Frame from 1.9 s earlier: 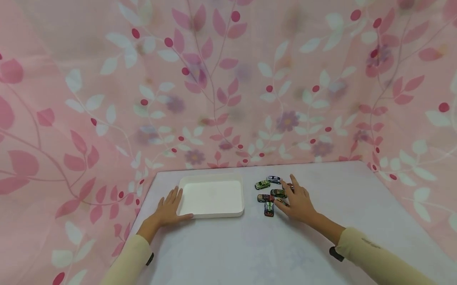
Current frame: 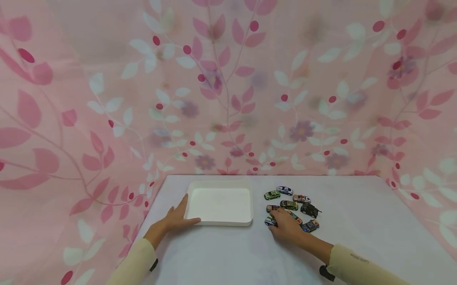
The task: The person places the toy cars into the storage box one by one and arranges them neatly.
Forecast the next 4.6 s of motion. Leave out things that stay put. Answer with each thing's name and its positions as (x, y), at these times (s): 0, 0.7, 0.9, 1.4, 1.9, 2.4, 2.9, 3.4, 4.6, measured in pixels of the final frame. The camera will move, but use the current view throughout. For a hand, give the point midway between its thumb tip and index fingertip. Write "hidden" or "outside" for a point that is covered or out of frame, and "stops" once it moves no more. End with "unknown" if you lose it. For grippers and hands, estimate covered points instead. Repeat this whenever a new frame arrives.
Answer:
white, green and blue toy car: (271, 222) (248, 197) (236, 199) (216, 201) (207, 207) (205, 207) (198, 209) (195, 209) (194, 209)
right hand: (268, 223) (241, 199) (232, 200) (211, 203) (205, 208) (201, 211) (196, 214) stops

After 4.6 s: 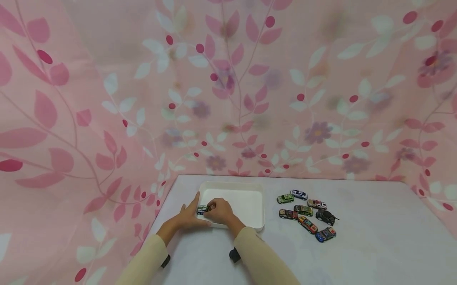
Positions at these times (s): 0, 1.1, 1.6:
right hand: (204, 213) (229, 189) (258, 178)

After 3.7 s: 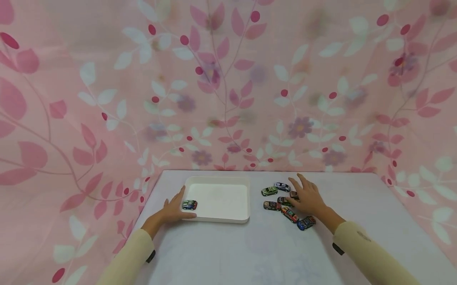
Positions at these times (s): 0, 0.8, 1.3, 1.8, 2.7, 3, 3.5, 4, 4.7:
olive green toy car: (286, 201) (284, 193) (272, 186) (259, 186) (228, 185) (215, 193) (204, 194) (199, 195) (196, 195)
right hand: (288, 189) (283, 195) (270, 188) (257, 187) (227, 188) (215, 196) (202, 196) (200, 197) (197, 196)

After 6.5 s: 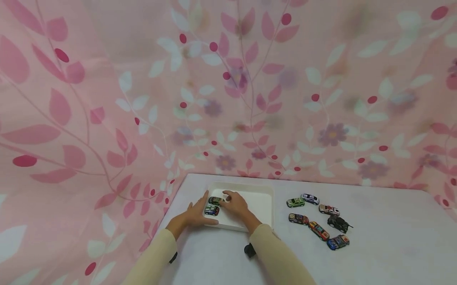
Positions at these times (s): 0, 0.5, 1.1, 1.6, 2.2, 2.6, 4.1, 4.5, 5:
right hand: (219, 199) (221, 195) (243, 190) (271, 188) (285, 189) (294, 193) (294, 203) (291, 202) (287, 203)

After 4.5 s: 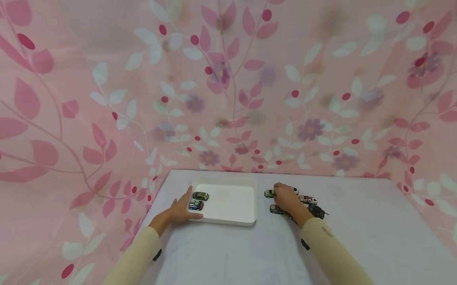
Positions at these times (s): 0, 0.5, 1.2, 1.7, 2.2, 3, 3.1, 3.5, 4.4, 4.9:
lime green toy car: (272, 193) (269, 193) (268, 191) (264, 175) (234, 176) (217, 188) (216, 189) (215, 190) (204, 188) (202, 187)
right hand: (273, 195) (270, 195) (269, 194) (264, 178) (234, 180) (217, 192) (216, 192) (216, 191) (205, 190) (205, 189)

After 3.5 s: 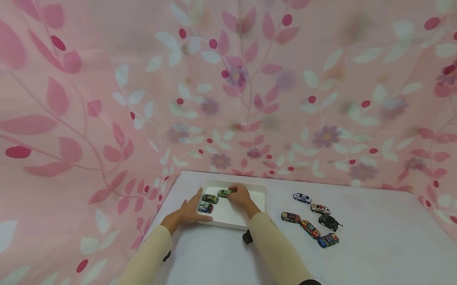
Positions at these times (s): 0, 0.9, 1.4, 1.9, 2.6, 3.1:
lime green toy car: (226, 193) (215, 190) stops
right hand: (226, 194) (215, 193) stops

